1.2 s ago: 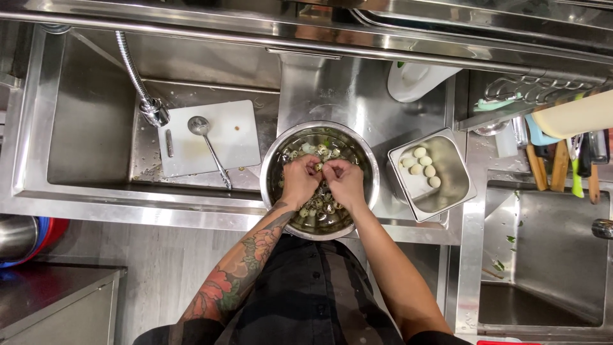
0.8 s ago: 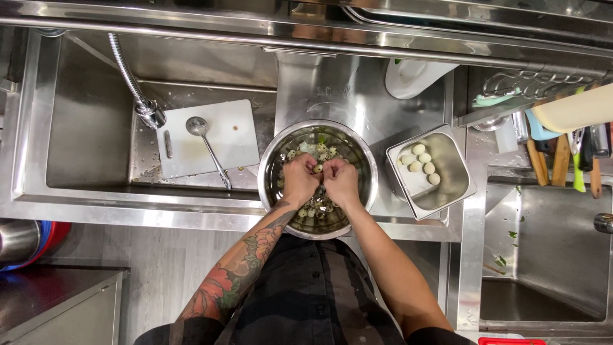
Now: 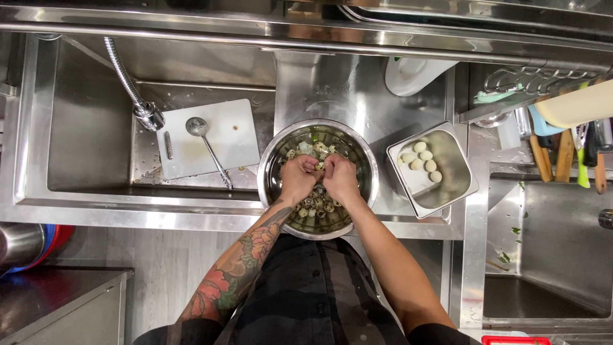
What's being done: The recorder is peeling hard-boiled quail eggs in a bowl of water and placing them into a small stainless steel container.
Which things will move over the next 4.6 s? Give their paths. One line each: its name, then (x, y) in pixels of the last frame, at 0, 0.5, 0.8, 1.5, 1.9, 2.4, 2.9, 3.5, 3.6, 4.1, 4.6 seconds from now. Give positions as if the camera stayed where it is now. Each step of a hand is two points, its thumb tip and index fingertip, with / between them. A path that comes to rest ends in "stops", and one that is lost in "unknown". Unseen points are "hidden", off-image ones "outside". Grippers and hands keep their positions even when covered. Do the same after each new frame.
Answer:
left hand: (321, 172)/(316, 164) (320, 170)/(319, 160) (322, 170)/(322, 161) (326, 171)/(328, 161) stops

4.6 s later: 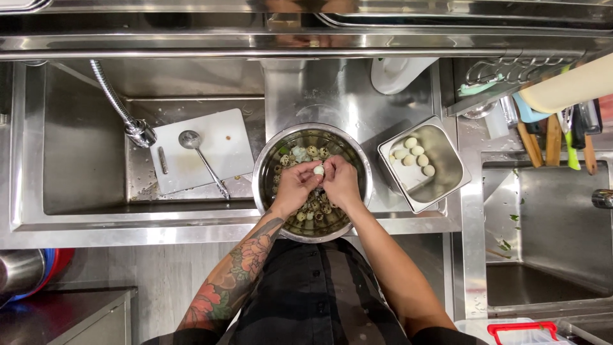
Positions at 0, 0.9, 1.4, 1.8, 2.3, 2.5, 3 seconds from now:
left hand: (320, 177)/(322, 163) (313, 169)/(314, 164) (311, 169)/(311, 165) (311, 170)/(313, 166) (310, 172)/(312, 167) (309, 169)/(312, 167) (313, 177)/(313, 168)
right hand: (325, 164)/(325, 168) (317, 173)/(320, 169) (319, 170)/(319, 167) (324, 166)/(322, 167) (327, 178)/(320, 163) (315, 174)/(314, 169) (318, 169)/(316, 171)

